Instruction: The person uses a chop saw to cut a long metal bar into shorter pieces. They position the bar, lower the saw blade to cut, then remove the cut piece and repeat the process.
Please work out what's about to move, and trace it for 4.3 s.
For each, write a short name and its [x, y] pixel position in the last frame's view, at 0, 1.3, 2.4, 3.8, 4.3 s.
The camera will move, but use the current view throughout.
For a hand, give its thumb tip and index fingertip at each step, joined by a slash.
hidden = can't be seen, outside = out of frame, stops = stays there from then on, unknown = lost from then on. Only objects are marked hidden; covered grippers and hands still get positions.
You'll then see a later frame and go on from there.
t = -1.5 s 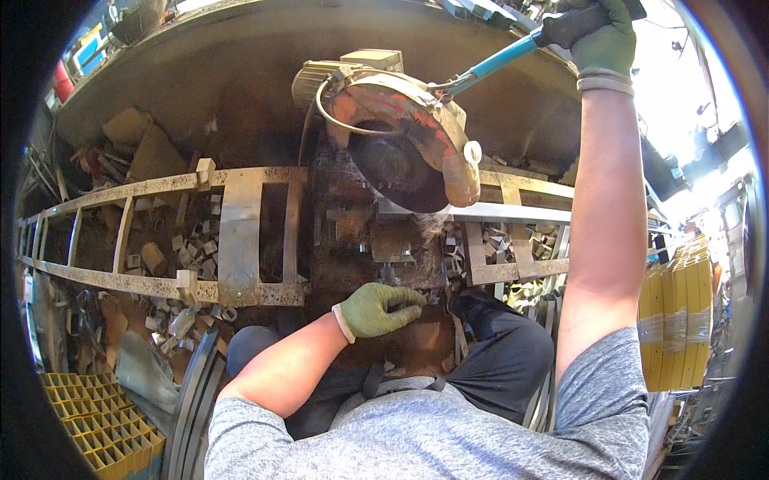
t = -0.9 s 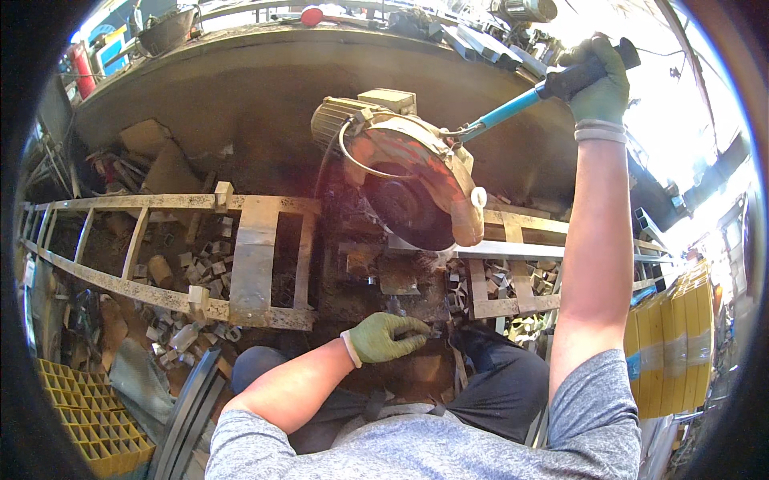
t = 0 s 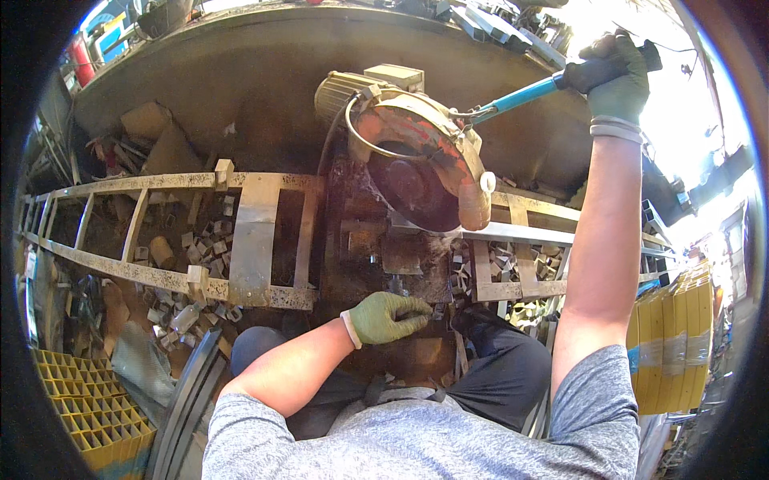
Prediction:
chop saw head with blue handle: [421, 144] [429, 150] [429, 160] [433, 162] [426, 159]
right hand: [618, 40]/[612, 35] [643, 86]/[634, 81] [652, 137]/[648, 127] [653, 147]/[648, 139] [650, 156]/[646, 150]

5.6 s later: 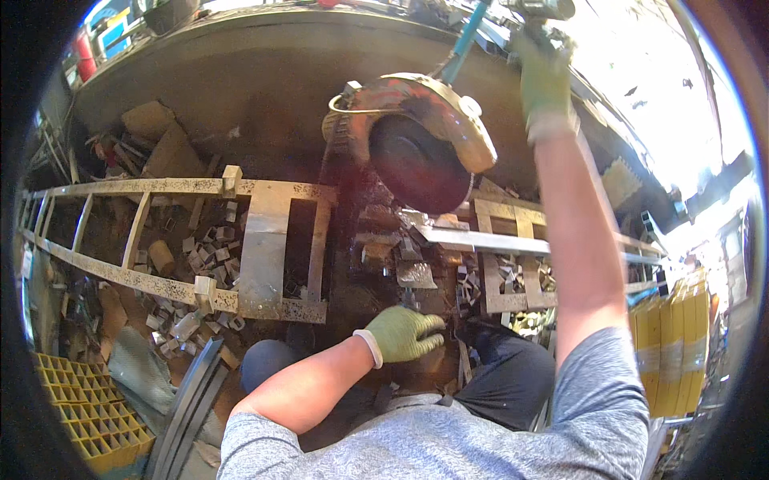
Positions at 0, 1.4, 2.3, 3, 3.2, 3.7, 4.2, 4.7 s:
long square metal bar: [529, 245] [529, 245] [529, 245] [529, 245] [529, 245] [529, 245] [529, 245] [556, 246]
small metal tube offcut: [410, 222] [410, 222] [410, 222] [408, 297] [404, 359] [481, 365] hidden hidden
vise handle with red knobs: hidden [374, 306] [405, 313] [416, 313] stops
left hand: [439, 340]/[435, 322] [376, 326]/[364, 322] [437, 353]/[432, 356] [399, 314]/[390, 304] [395, 368]/[385, 364] [466, 376]/[456, 373] [493, 296]/[500, 274] [470, 246]/[467, 224]
right hand: [516, 41]/[515, 36] [368, 330]/[367, 331] [443, 329]/[429, 316] [491, 268]/[485, 263] [486, 269]/[479, 266] [527, 263]/[518, 260] [526, 261]/[515, 258] [521, 246]/[509, 242]

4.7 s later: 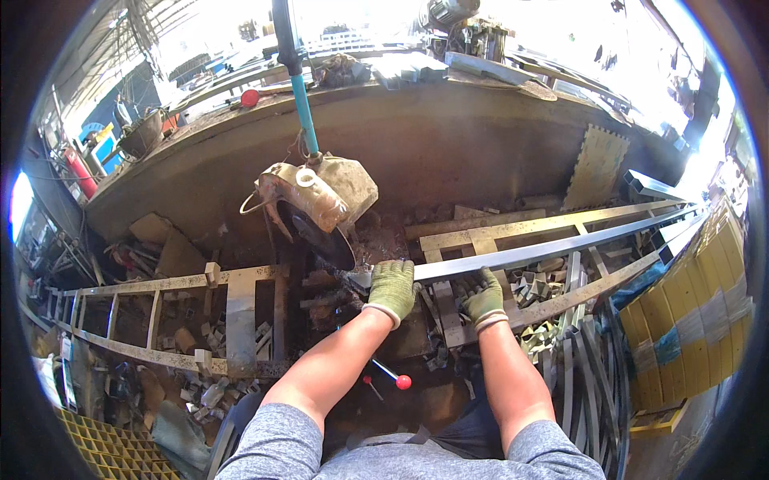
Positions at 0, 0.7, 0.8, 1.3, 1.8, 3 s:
long square metal bar: [529, 253] [534, 262] [532, 261] [524, 273] [516, 277] [450, 297]
left hand: [417, 285]/[409, 265] [427, 287]/[415, 286] [428, 285]/[415, 285] [411, 293]/[403, 294] [403, 324]/[404, 287] [322, 334]/[323, 303]
right hand: [486, 267]/[474, 266] [502, 268]/[492, 268] [507, 267]/[495, 264] [527, 268]/[505, 259] [514, 273]/[501, 269] [451, 292]/[437, 290]

